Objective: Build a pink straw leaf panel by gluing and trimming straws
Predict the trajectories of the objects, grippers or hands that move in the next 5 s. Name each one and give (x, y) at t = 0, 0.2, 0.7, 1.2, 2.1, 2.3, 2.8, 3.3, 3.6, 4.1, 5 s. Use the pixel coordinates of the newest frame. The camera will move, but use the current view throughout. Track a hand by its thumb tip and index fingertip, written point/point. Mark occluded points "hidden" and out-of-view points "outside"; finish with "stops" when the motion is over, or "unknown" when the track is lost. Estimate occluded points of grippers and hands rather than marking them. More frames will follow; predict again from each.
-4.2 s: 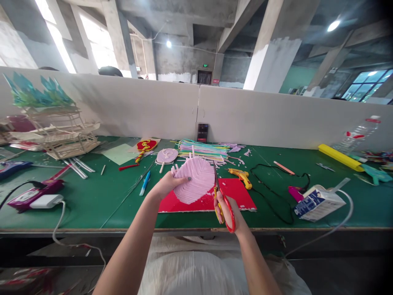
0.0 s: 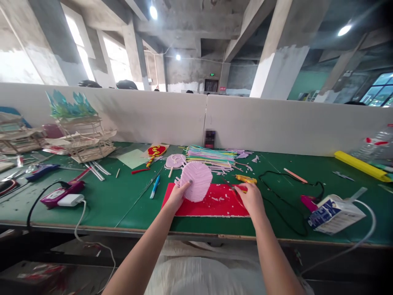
pink straw leaf panel: (196, 181) (198, 182) (199, 185) (196, 182) (196, 182) (196, 181) (200, 186) (203, 184) (204, 179) (202, 178) (205, 188)
left hand: (192, 182)/(192, 178) (194, 183)/(194, 179) (195, 185)/(195, 181) (193, 183)/(193, 179) (191, 182)/(191, 178) (191, 182)/(191, 179) (196, 187)/(198, 184) (192, 181)/(196, 182) (195, 187)/(196, 183) (190, 180)/(190, 181) (200, 193)/(197, 175)
right hand: (235, 187)/(237, 187) (216, 177)/(217, 172) (209, 174)/(207, 168) (209, 182)/(210, 169) (207, 186)/(211, 171) (207, 186)/(210, 172) (211, 183)/(211, 185) (213, 181)/(213, 182) (218, 179)/(216, 177) (216, 181)/(215, 181) (219, 184)/(220, 181)

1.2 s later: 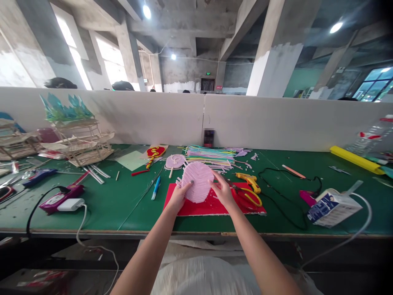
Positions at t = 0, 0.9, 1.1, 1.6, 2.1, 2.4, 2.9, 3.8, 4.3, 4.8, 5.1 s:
pink straw leaf panel: (197, 182) (197, 181) (197, 181) (201, 185) (204, 183) (205, 178) (203, 177) (206, 187) (206, 187) (207, 187) (204, 190)
left hand: (194, 182)/(194, 178) (192, 181)/(192, 178) (192, 182)/(192, 178) (197, 186)/(199, 183) (193, 181)/(197, 181) (196, 186)/(197, 182) (191, 180)/(192, 180) (201, 192)/(198, 174) (201, 191)/(199, 175) (201, 191)/(199, 175) (198, 188)/(197, 175)
right hand: (210, 181)/(210, 169) (208, 185)/(211, 170) (208, 185)/(210, 171) (212, 182)/(212, 184) (214, 180)/(214, 181) (219, 178)/(216, 176) (217, 179)/(216, 180) (220, 183)/(220, 179) (220, 183)/(219, 175) (220, 182)/(221, 170) (218, 184)/(219, 175)

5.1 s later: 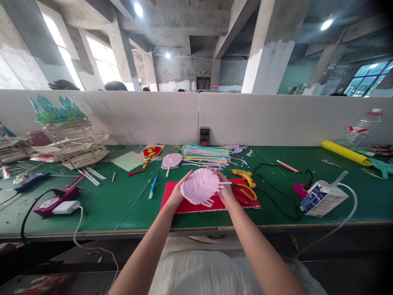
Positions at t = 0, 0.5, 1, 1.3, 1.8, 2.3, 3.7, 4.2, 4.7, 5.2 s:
pink straw leaf panel: (200, 187) (200, 187) (198, 181) (198, 187) (198, 187) (198, 187) (198, 187) (196, 186) (190, 201) (190, 202)
left hand: (193, 186)/(193, 173) (193, 187)/(194, 183) (188, 181)/(186, 172) (189, 179)/(193, 179) (191, 181)/(193, 179) (191, 181)/(193, 178) (191, 181)/(193, 179) (190, 180)/(188, 173) (184, 191)/(182, 184) (196, 183)/(198, 183)
right hand: (214, 181)/(214, 171) (215, 179)/(215, 174) (212, 177)/(212, 170) (211, 178)/(210, 170) (216, 174)/(210, 169) (213, 175)/(213, 177) (214, 176)/(215, 176) (220, 172)/(215, 173) (248, 177)/(248, 177) (241, 177)/(249, 178)

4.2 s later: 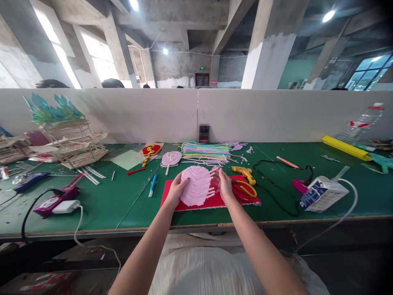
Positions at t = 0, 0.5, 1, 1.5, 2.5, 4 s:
pink straw leaf panel: (196, 185) (190, 200) (190, 201) (192, 202) stops
yellow hot glue gun: (246, 172) (246, 172) (244, 172) (251, 167) (229, 175) (227, 175)
left hand: (189, 179)/(188, 172) (184, 190)/(181, 183) (195, 182)/(197, 182) (204, 180)/(205, 182) (204, 181)/(204, 182) (183, 194)/(180, 192)
right hand: (220, 170)/(215, 172) (248, 175)/(248, 175) (241, 175)/(249, 176) (249, 171)/(256, 171) (229, 181)/(235, 176) (227, 182)/(233, 177)

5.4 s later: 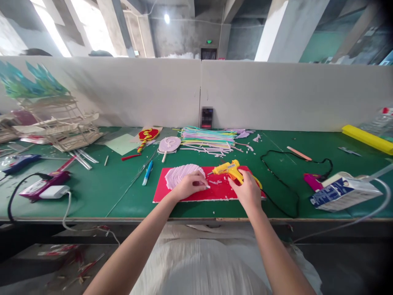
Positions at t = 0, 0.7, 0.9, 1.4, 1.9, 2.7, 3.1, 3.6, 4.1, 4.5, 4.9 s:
yellow hot glue gun: (230, 170) (225, 177) (225, 177) (224, 177) (224, 177) (225, 178) (225, 179) (226, 179) (243, 175) (261, 172) (259, 178)
left hand: (207, 188)/(208, 188) (206, 181)/(203, 182) (206, 182)/(203, 181) (205, 182)/(203, 181) (205, 182)/(203, 181) (204, 182)/(202, 181) (204, 182)/(202, 181) (204, 182)/(203, 181) (194, 176)/(198, 174) (194, 190)/(200, 183) (195, 190)/(200, 183)
right hand: (231, 178)/(237, 171) (227, 185)/(230, 179) (227, 185)/(230, 180) (228, 186)/(229, 181) (228, 186)/(229, 180) (229, 186)/(230, 181) (230, 187)/(231, 182) (230, 188)/(231, 182) (244, 185)/(250, 179) (257, 177)/(266, 177) (231, 184)/(230, 180)

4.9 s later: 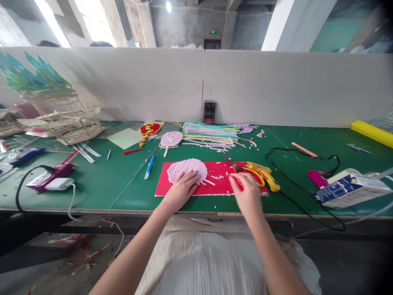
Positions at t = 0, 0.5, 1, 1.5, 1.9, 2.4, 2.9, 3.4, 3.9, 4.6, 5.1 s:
right hand: (233, 179)/(232, 175) (211, 189)/(205, 186) (212, 190)/(206, 187) stops

